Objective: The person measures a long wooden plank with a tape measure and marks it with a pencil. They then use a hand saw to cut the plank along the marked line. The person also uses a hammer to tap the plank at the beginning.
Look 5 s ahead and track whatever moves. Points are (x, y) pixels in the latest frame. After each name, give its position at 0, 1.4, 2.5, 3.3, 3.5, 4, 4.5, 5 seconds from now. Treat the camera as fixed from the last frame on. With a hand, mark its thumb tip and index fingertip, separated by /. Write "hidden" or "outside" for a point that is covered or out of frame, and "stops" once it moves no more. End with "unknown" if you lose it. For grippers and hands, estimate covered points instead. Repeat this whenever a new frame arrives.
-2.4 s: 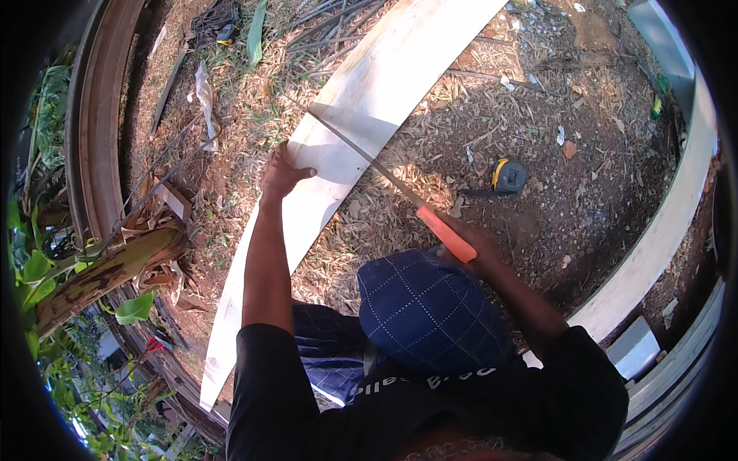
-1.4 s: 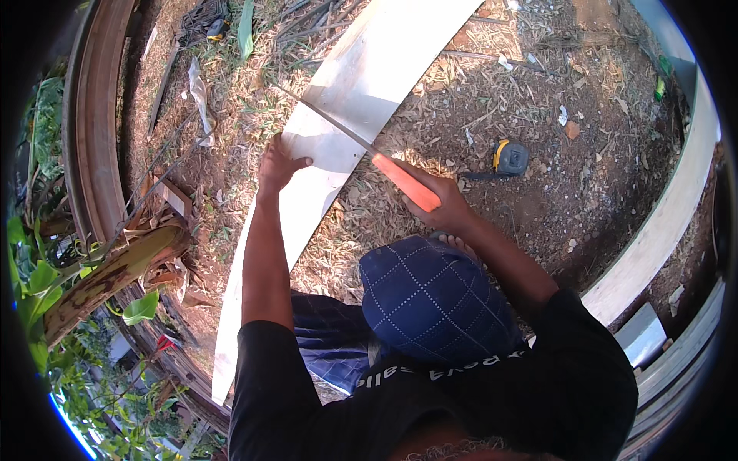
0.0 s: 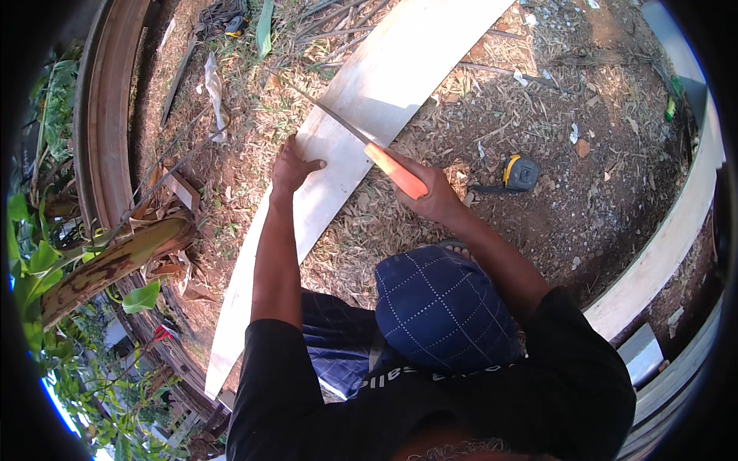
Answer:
hand saw with orange handle: (360, 137) (427, 203) (404, 173) (430, 200) (412, 181) (416, 184) (430, 202) (431, 206)
long pale wooden plank: (316, 184) (320, 195) (319, 189) (316, 192) (321, 192) (320, 191) (319, 193) (313, 200)
right hand: (396, 190)/(388, 152) (462, 270)/(461, 234) (438, 231)/(436, 191) (474, 269)/(469, 237) (452, 249)/(451, 206) (449, 249)/(448, 206) (466, 266)/(464, 229) (470, 275)/(469, 235)

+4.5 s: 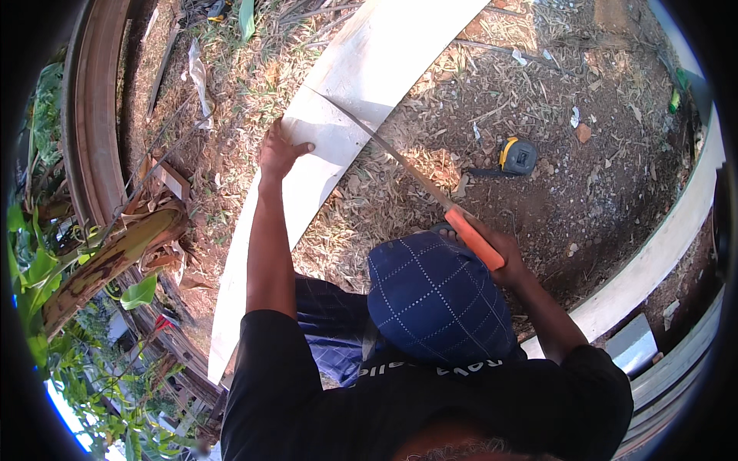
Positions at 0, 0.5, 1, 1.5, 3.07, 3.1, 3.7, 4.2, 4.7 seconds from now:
hand saw with orange handle: (424, 184) (425, 188) (433, 194) (434, 193) (394, 153) (381, 139) (396, 149) (534, 57) (495, 60)
long pale wooden plank: (309, 173) (302, 180) (304, 179) (305, 177) (302, 185) (301, 183) (292, 194) (240, 296) (240, 296)
left hand: (314, 148)/(279, 118) (311, 147)/(276, 119) (313, 150)/(278, 120) (311, 153)/(276, 122) (311, 147)/(275, 120) (312, 145)/(275, 118) (309, 145)/(273, 117) (248, 194)/(219, 175) (294, 274)/(256, 256)
right hand: (460, 253)/(460, 214) (464, 262)/(464, 220) (479, 273)/(478, 237) (475, 270)/(477, 234) (437, 225)/(434, 185) (421, 205)/(419, 163) (441, 207)/(436, 178) (554, 149)/(562, 116) (528, 196)/(546, 136)

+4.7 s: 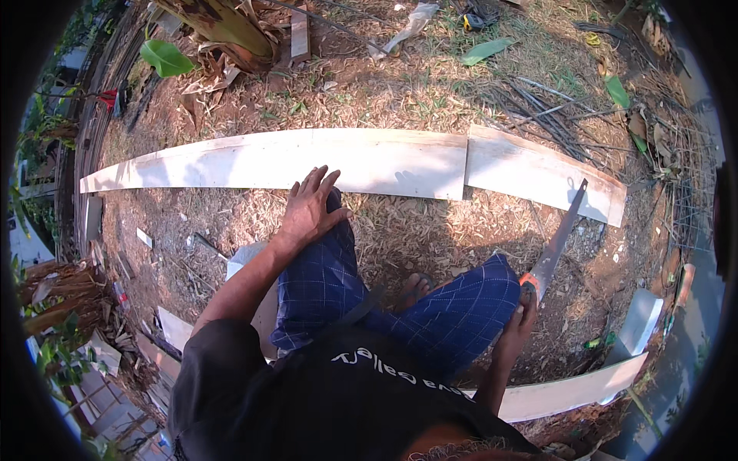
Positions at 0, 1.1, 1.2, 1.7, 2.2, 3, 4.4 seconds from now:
right hand: (512, 306)/(534, 292) (404, 202)/(416, 211) (235, 174)/(260, 164) (156, 176)/(175, 170) (71, 148)/(79, 143) (68, 209)/(75, 205) (50, 300)/(52, 297)

